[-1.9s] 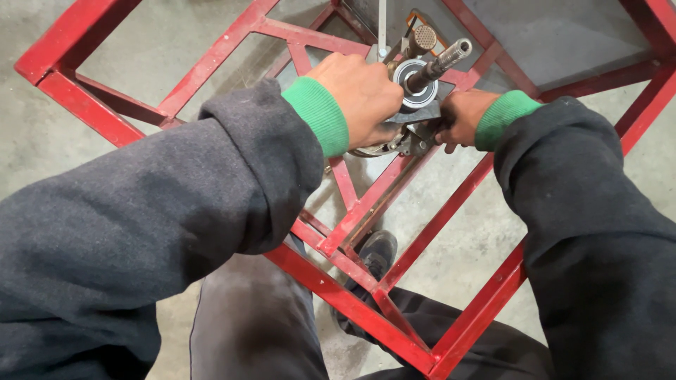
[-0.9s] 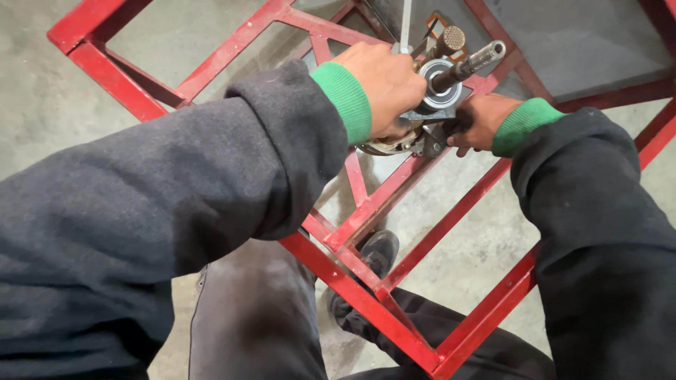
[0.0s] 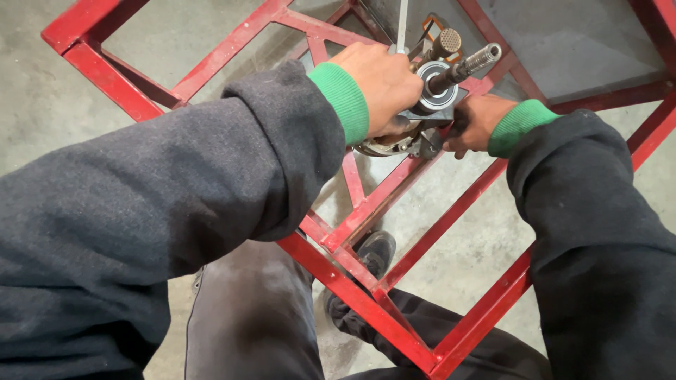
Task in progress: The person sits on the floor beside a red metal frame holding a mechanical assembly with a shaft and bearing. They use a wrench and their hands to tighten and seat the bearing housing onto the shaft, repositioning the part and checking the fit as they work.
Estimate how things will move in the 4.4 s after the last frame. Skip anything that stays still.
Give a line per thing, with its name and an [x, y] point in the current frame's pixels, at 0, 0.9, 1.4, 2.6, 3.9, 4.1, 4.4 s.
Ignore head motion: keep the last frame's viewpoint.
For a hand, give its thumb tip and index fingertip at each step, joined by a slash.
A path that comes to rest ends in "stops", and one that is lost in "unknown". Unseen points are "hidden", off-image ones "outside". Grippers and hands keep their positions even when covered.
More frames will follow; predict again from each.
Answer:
left hand: [397, 123]/[390, 98] [401, 124]/[393, 98] [401, 125]/[392, 93] [408, 122]/[393, 94] [406, 121]/[396, 89] stops
right hand: [449, 146]/[446, 139] [448, 153]/[448, 142] [447, 157]/[452, 154] [442, 155]/[451, 149] [442, 153]/[452, 152] [442, 154]/[451, 152] [441, 153]/[447, 149]

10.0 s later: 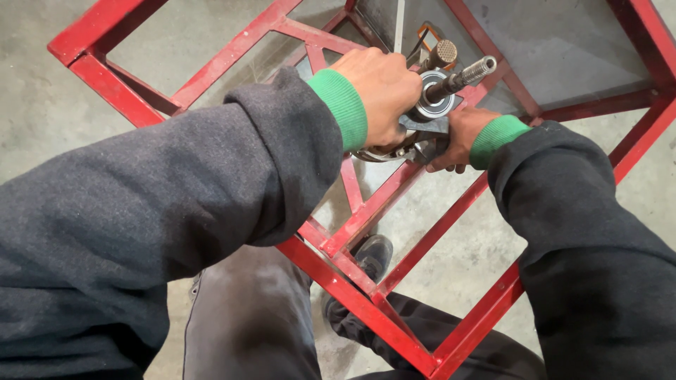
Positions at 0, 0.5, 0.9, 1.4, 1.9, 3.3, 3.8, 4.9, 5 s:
metal motor assembly with shaft and bearing: [424, 108] [423, 107] [422, 108] [418, 108] [417, 107] [405, 102] [403, 105] [415, 107] [415, 107]
left hand: [403, 130]/[391, 98] [402, 130]/[389, 99] [401, 128]/[394, 94] [378, 135]/[358, 102] [340, 142]/[315, 119] [358, 61]/[356, 35] [337, 65]/[342, 46] [321, 112]/[320, 94] [329, 115]/[321, 97]
right hand: [432, 170]/[436, 150] [432, 171]/[439, 153] [458, 148]/[463, 113] [460, 130]/[463, 94] [454, 140]/[460, 107] [441, 148]/[448, 113] [440, 146]/[446, 111] [450, 145]/[458, 114] [449, 144]/[459, 111]

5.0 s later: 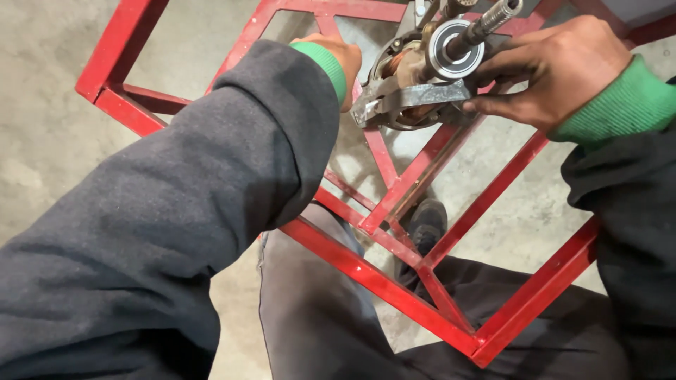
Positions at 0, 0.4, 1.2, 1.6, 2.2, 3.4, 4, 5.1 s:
left hand: [346, 94]/[335, 75] [335, 101]/[337, 85] [367, 110]/[361, 75] [404, 105]/[411, 77] [408, 108]/[417, 80] [404, 104]/[411, 81] [400, 103]/[408, 81] outside
right hand: [479, 108]/[488, 68] [479, 103]/[490, 60] [479, 100]/[486, 60] [484, 96]/[490, 55] [486, 99]/[495, 57] [483, 101]/[496, 55] [483, 100]/[492, 56] [466, 137]/[466, 96]

